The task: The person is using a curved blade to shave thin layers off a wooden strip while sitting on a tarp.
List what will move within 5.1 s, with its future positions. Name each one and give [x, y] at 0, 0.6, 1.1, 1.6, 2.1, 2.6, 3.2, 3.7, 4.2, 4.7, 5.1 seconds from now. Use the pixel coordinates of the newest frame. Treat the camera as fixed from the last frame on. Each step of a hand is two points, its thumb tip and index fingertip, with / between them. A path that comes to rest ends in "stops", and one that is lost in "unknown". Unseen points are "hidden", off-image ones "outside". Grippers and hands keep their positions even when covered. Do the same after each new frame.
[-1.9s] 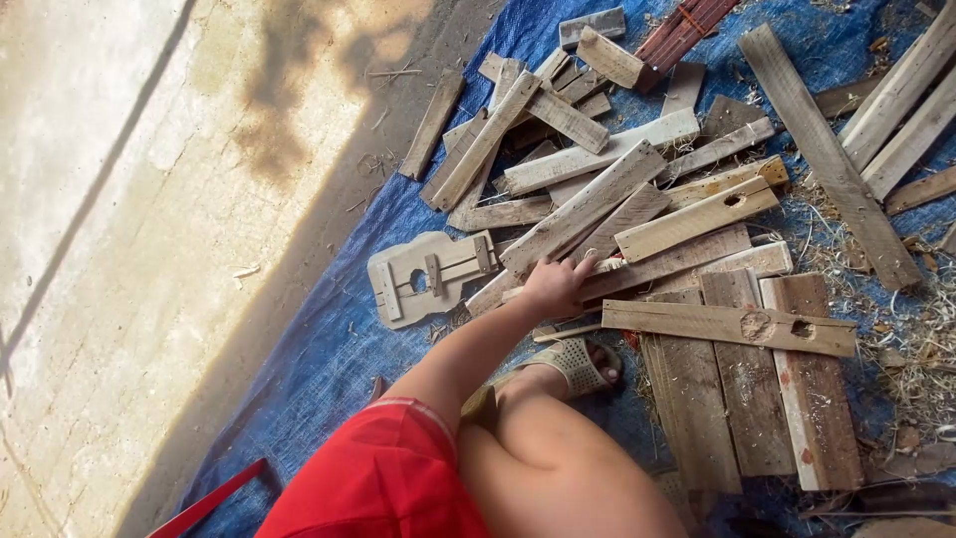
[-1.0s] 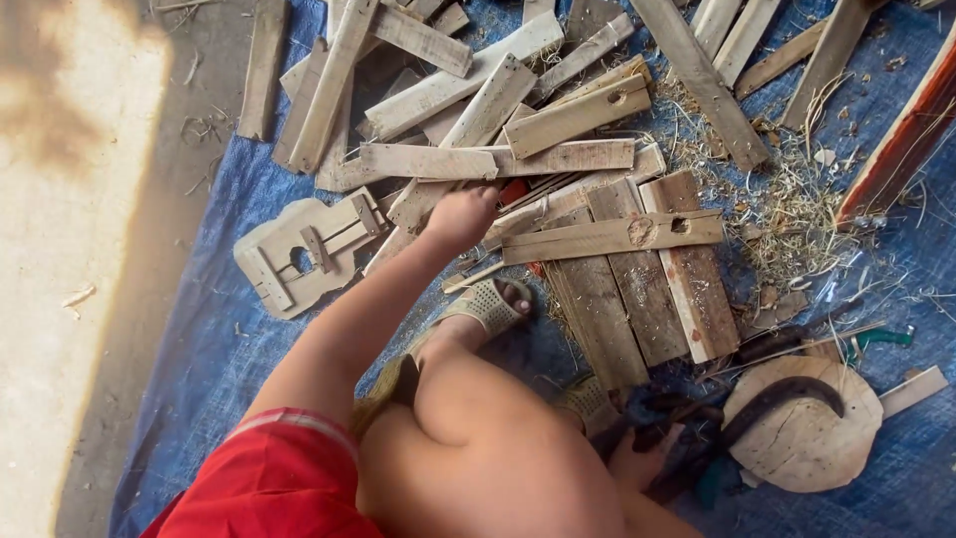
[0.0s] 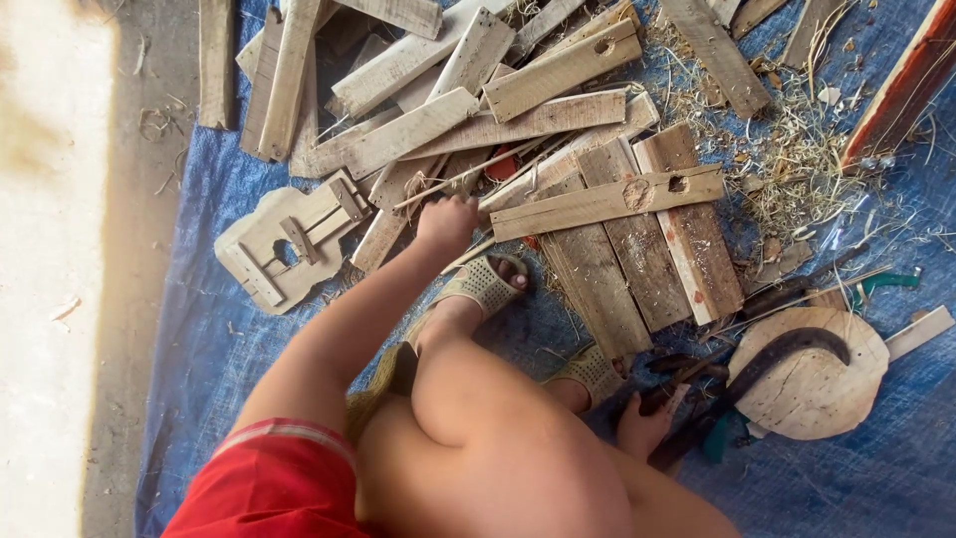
thin bamboo strip: [523, 170] [523, 170] [523, 170] [523, 170] [523, 170] [523, 170] [627, 176] [649, 199] [826, 360] [827, 359] [784, 284]
curved dark blade with long handle: [745, 377] [745, 377] [745, 377] [745, 377] [745, 377] [745, 377] [745, 377] [745, 377] [745, 377] [725, 369] [711, 355]
left hand: [467, 225]/[468, 213] [483, 215]/[473, 219] [465, 217]/[466, 209] [461, 201]/[458, 191] [449, 213]/[447, 202] [473, 261]/[472, 254] [472, 255]/[467, 243] [459, 204]/[461, 190] [591, 267]/[599, 255] [766, 304]/[769, 297] outside/[907, 287]
right hand: [638, 389]/[662, 396] [643, 396]/[664, 409] [646, 394]/[667, 405] [649, 393]/[669, 406] [652, 390]/[671, 403] [652, 391]/[672, 405] [658, 387]/[677, 400] [661, 392]/[679, 405] [707, 419]/[712, 424] [696, 434]/[713, 451] [683, 417]/[690, 427]

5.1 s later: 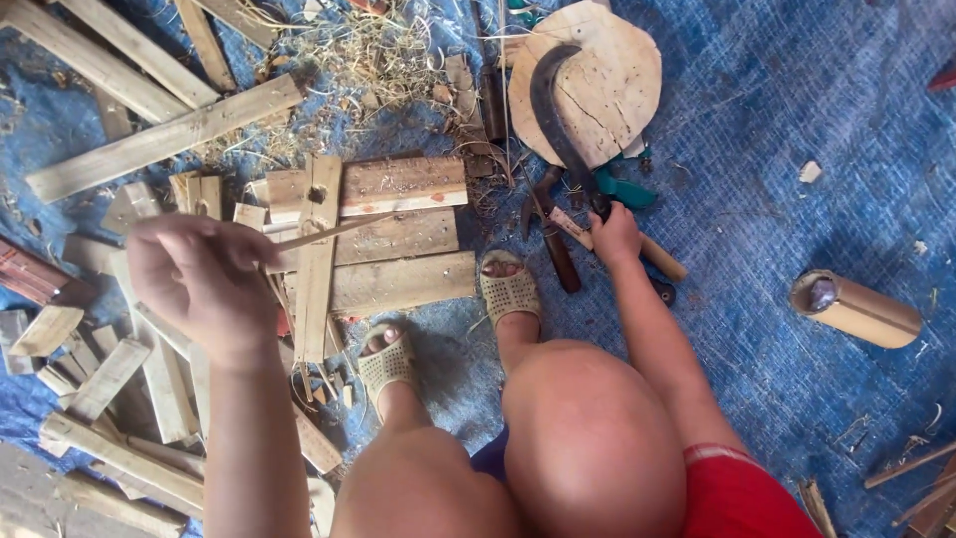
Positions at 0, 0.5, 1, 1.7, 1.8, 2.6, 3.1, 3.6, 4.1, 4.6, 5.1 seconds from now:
thin bamboo strip: [299, 241] [275, 240] [226, 258] [231, 259] [239, 255] [253, 251] [244, 267] [255, 262] [261, 247] [246, 252] [227, 246]
curved dark blade with long handle: [563, 146] [529, 187] [391, 256] [382, 267] [384, 256] [390, 263] [405, 246] [408, 255] [433, 210] [479, 178] [465, 193]
left hand: [161, 237]/[203, 239] [103, 264]/[207, 254] [148, 262]/[243, 263] [124, 264]/[209, 277] [115, 270]/[200, 280] [125, 288]/[204, 301] [126, 290]/[205, 307] [104, 290]/[184, 308] [74, 296]/[134, 326] [111, 294]/[189, 309] [87, 295]/[168, 298]
right hand: [592, 215]/[610, 207] [540, 224]/[536, 246] [447, 289]/[445, 308] [434, 288]/[454, 319] [433, 283]/[452, 313] [427, 282]/[459, 315] [441, 280]/[464, 318] [452, 288]/[471, 324] [482, 261]/[490, 274] [503, 235]/[503, 266] [498, 253]/[503, 277]

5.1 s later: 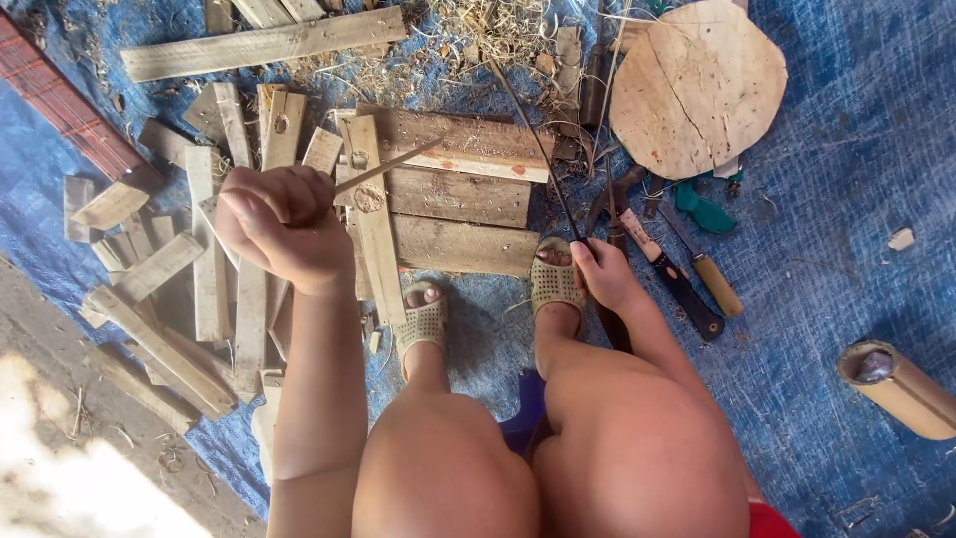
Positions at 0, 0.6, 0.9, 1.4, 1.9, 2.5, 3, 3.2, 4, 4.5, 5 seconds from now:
thin bamboo strip: [351, 182] [401, 173] [402, 173] [404, 167] [402, 171] [398, 172] [398, 180] [389, 182] [364, 193] [383, 189] [412, 180]
curved dark blade with long handle: [548, 172] [491, 209] [475, 213] [468, 214] [478, 202] [488, 190] [475, 206] [496, 180] [493, 194] [520, 174] [493, 221]
left hand: [214, 202]/[279, 221] [299, 170]/[341, 210] [301, 167]/[342, 206] [282, 160]/[318, 202] [278, 157]/[314, 199] [281, 166]/[320, 206] [288, 172]/[331, 213] [282, 176]/[323, 215] [181, 198]/[243, 235] [247, 190]/[285, 224] [344, 178]/[341, 153]
right hand: [576, 243]/[574, 268] [533, 252]/[540, 287] [520, 258]/[531, 293] [518, 257]/[528, 288] [522, 247]/[526, 281] [522, 246]/[533, 286] [517, 252]/[532, 291] [526, 236]/[534, 276] [533, 245]/[541, 268] [551, 241]/[547, 270] [547, 271]/[549, 301]

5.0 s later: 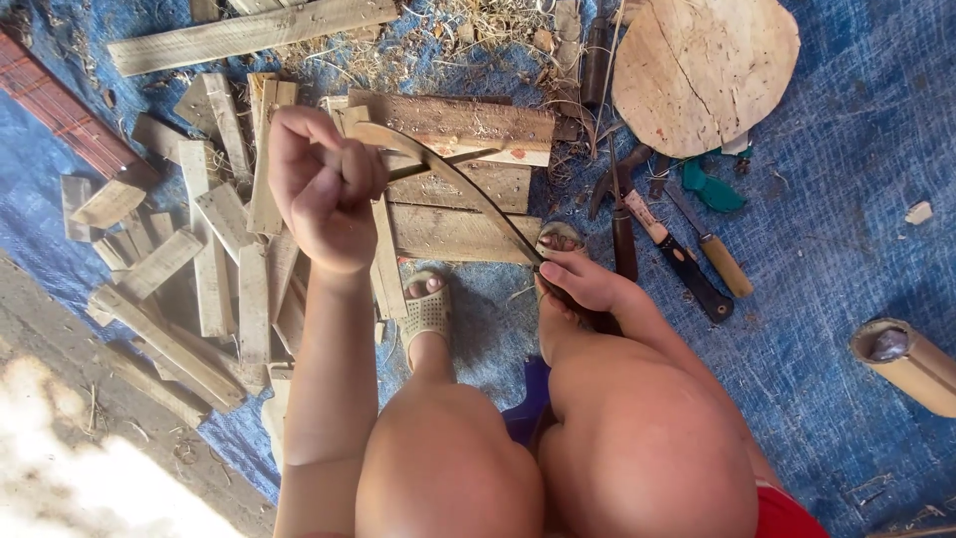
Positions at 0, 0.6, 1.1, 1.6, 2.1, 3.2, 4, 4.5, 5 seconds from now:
thin bamboo strip: [400, 173] [400, 183] [408, 188] [410, 192] [406, 183] [419, 189] [410, 197] [376, 235] [417, 257]
curved dark blade with long handle: [490, 211] [480, 221] [502, 203] [503, 206] [503, 198] [490, 222] [514, 201] [504, 209] [478, 258]
left hand: [328, 173]/[325, 147] [306, 245]/[332, 207] [358, 239]/[376, 234] [356, 195]/[368, 232] [361, 200]/[360, 230] [370, 221]/[366, 238] [359, 228]/[358, 242] [319, 284]/[336, 250] [392, 292]/[408, 313]
right hand: [546, 260]/[550, 291] [538, 266]/[544, 293] [542, 251]/[549, 285] [541, 250]/[551, 288] [543, 247]/[551, 285] [544, 264]/[557, 301] [549, 247]/[557, 282] [545, 256]/[548, 286] [534, 282]/[548, 289]

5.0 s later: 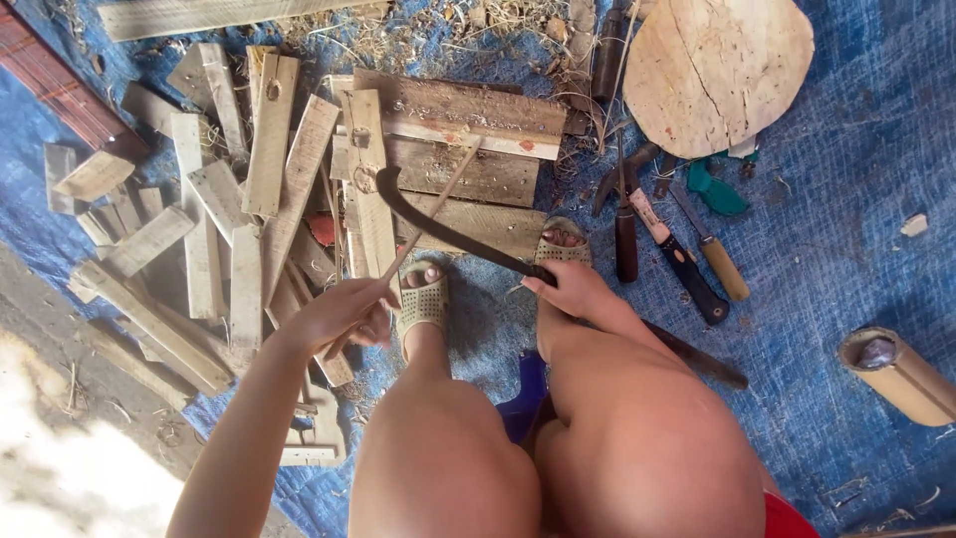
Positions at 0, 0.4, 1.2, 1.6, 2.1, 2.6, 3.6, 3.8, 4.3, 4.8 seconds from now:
thin bamboo strip: [411, 244] [442, 181] [449, 188] [458, 168] [455, 150] [435, 153] [454, 170] [467, 176] [483, 168] [475, 158]
curved dark blade with long handle: [471, 247] [462, 263] [501, 193] [470, 262] [465, 256] [462, 250] [458, 235] [459, 256] [466, 272] [462, 260]
left hand: [384, 279]/[398, 301] [402, 262]/[418, 265] [409, 266]/[422, 285] [419, 277]/[421, 278] [422, 268]/[416, 267] [411, 256]/[419, 276] [416, 268]/[434, 263] [421, 278]/[433, 279] [459, 291]/[457, 272] [463, 283]/[455, 270]
right hand: [527, 274]/[540, 282] [523, 287]/[537, 273] [552, 244]/[583, 238] [530, 281]/[549, 263] [527, 276]/[547, 258] [518, 269]/[552, 258] [527, 261]/[544, 256] [526, 274]/[545, 270] [523, 288]/[545, 275] [523, 275]/[545, 258]

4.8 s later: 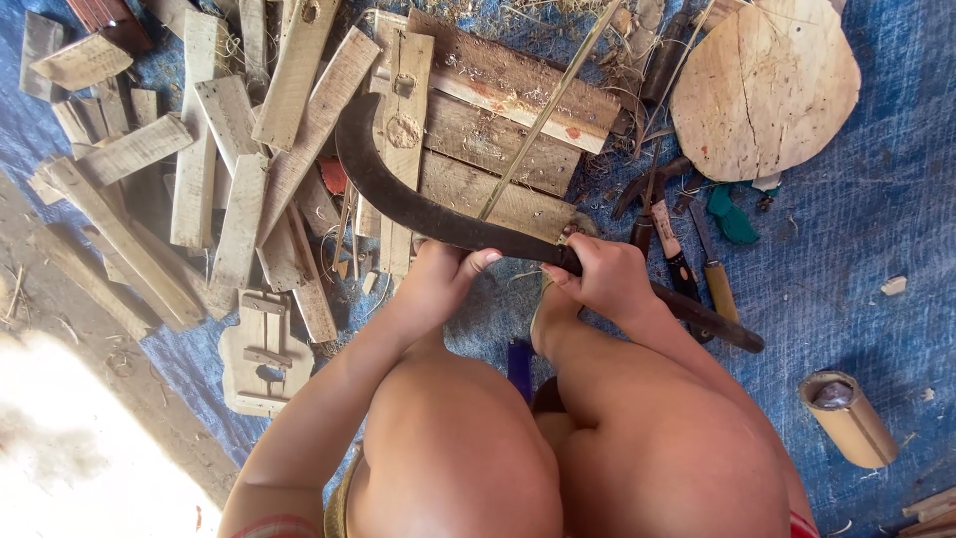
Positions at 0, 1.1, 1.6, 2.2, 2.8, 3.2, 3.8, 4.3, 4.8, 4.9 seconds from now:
thin bamboo strip: [533, 134] [492, 165] [445, 159] [338, 183] [362, 229] [366, 242] [308, 213] [340, 188] [355, 182] [366, 183]
curved dark blade with long handle: [487, 238] [607, 104] [613, 139] [584, 152] [534, 158] [500, 189] [535, 143] [524, 165] [503, 181] [504, 182]
left hand: [496, 262]/[484, 247] [453, 248]/[449, 268] [450, 196]/[473, 199] [453, 191]/[454, 174] [380, 175]/[412, 190] [407, 176]/[420, 199] [283, 173]/[322, 206] [325, 162]/[377, 187] [336, 149]/[392, 174] [331, 151]/[391, 177]
right hand: [549, 265]/[570, 251] [612, 185]/[642, 197] [617, 208]/[606, 241] [599, 229]/[586, 247] [567, 240]/[570, 270] [554, 242]/[557, 242] [564, 228]/[560, 247] [558, 228]/[554, 245] [540, 253]/[545, 283] [536, 246]/[545, 289]

